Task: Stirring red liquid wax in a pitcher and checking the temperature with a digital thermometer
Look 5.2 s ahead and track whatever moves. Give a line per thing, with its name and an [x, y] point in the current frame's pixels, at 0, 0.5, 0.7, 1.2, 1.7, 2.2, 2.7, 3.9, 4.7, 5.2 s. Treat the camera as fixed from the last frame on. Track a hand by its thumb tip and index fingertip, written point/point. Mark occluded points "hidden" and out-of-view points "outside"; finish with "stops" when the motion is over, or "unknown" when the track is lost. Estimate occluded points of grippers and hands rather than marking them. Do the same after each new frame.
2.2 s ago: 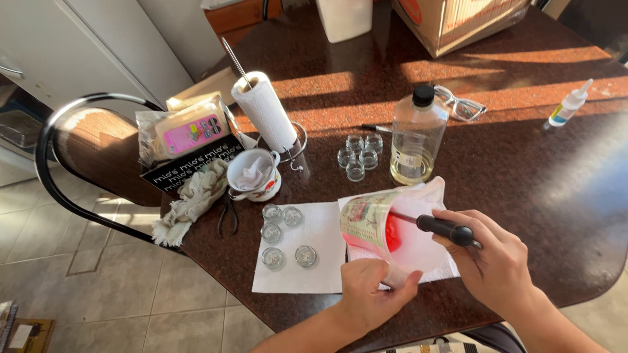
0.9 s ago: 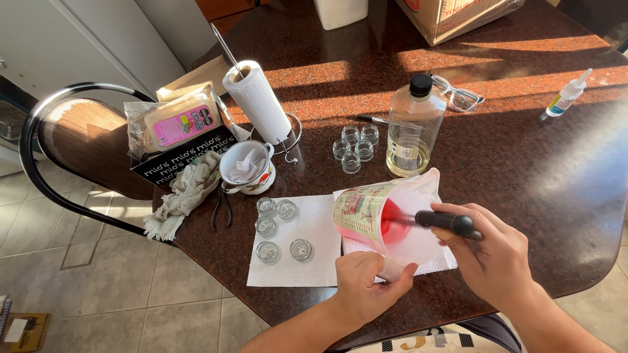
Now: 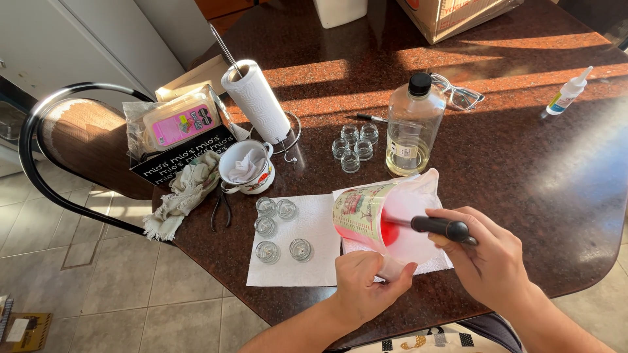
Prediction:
black digital probe thermometer: [433, 226] [440, 217] [436, 225] [446, 217] [441, 228] [434, 232] [435, 227] [392, 173] [380, 181] [362, 189]
metal stirring knife: [406, 224] [412, 215] [410, 228] [417, 218] [415, 239] [410, 241] [409, 227] [393, 195] [395, 203] [374, 204]
left hand: [412, 263]/[375, 280] [414, 264]/[375, 280] [413, 264]/[375, 280] [415, 268]/[377, 283] [414, 267]/[375, 281] [416, 265]/[378, 280] [416, 265]/[378, 280] [373, 227]/[363, 245] [346, 193]/[328, 201] [367, 174]/[373, 162]
right hand: [436, 236]/[432, 215] [443, 227]/[441, 204] [440, 233]/[436, 215] [450, 227]/[449, 206] [450, 235]/[442, 218] [442, 241]/[433, 222] [440, 238]/[434, 218] [393, 179]/[397, 175] [384, 183]/[385, 183] [369, 191]/[371, 189]

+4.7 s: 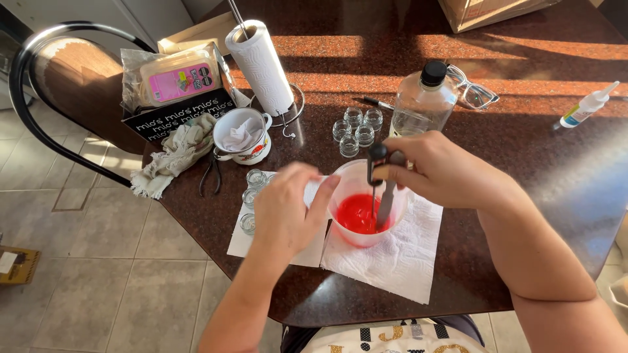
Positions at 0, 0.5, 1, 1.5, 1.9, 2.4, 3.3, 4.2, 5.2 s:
black digital probe thermometer: [376, 171] [356, 176] [336, 169] [334, 165] [336, 168] [336, 166] [332, 171] stops
metal stirring knife: [388, 195] [365, 193] [380, 196] [380, 183] [365, 184] [375, 202] [386, 195] [365, 191] [382, 212]
left hand: [338, 178]/[320, 183] [362, 161]/[371, 149] [338, 147]/[341, 139] [333, 143]/[337, 136] [338, 149]/[345, 143] [340, 149]/[344, 141] [337, 152]/[343, 147] stops
right hand: [379, 173]/[380, 174] [363, 179]/[365, 178] [372, 174]/[377, 181] [374, 167]/[378, 168] [363, 171]/[367, 173] [368, 184]/[376, 194] [378, 177]/[385, 186] [368, 184]/[367, 186] [376, 204]/[377, 208]

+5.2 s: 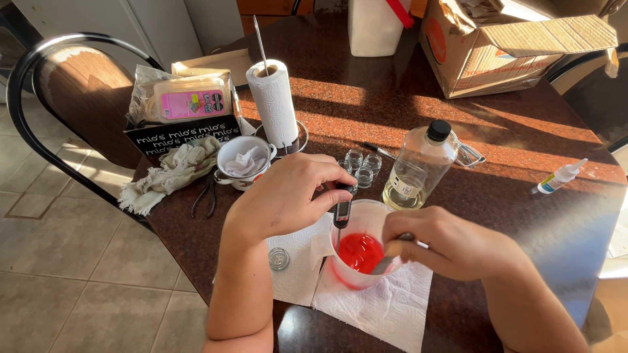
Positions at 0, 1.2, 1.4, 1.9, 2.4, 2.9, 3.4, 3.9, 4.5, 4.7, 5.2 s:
metal stirring knife: [390, 256] [374, 246] [389, 241] [369, 235] [378, 239] [370, 245] [384, 256] [388, 252] [386, 238] [370, 245] [385, 252]
right hand: [385, 247]/[384, 252] [376, 242]/[378, 246] [391, 227]/[388, 231] [378, 226]/[379, 229] [372, 235]/[370, 237] [377, 240]/[374, 245] [391, 244]/[391, 253] [397, 239]/[395, 246] [388, 222]/[386, 226] [375, 236]/[374, 242] [388, 233]/[384, 245]

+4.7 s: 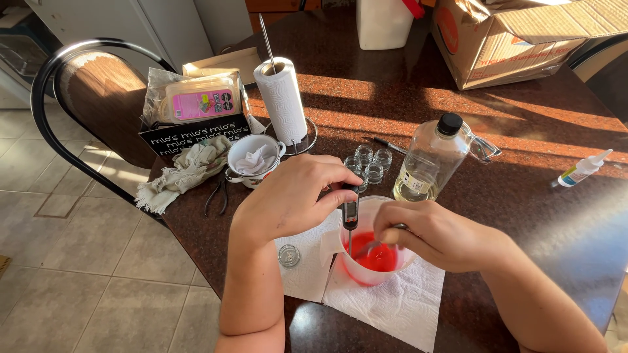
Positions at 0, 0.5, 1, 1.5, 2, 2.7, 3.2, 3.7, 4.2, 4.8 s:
metal stirring knife: [378, 242] [393, 249] [403, 241] [398, 235] [399, 243] [374, 242] [387, 249] [398, 252] [398, 232] [378, 235]
right hand: [383, 233]/[383, 239] [396, 230]/[393, 242] [401, 226]/[413, 236] [401, 222]/[402, 233] [402, 226]/[408, 238] [385, 230]/[385, 241] [393, 233]/[397, 246] [401, 232]/[391, 241] [401, 212]/[397, 218] [390, 219]/[390, 234]

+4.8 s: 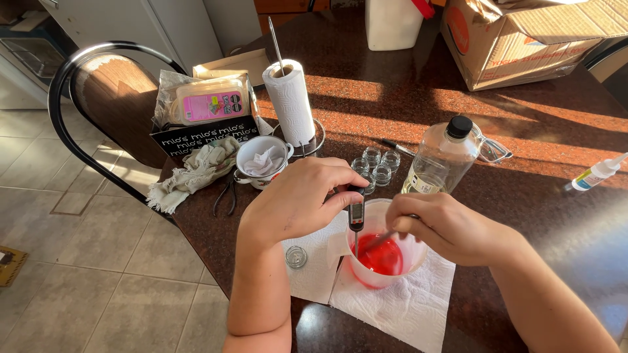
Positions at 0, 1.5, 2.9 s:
black digital probe thermometer: [356, 214] [357, 214] [398, 227]
metal stirring knife: [385, 237] [409, 235] [409, 245]
left hand: [362, 197]/[364, 188] [362, 198]/[365, 188] [371, 191]/[379, 182]
right hand: [397, 221]/[397, 236] [407, 217]/[422, 230] [397, 234]/[403, 229]

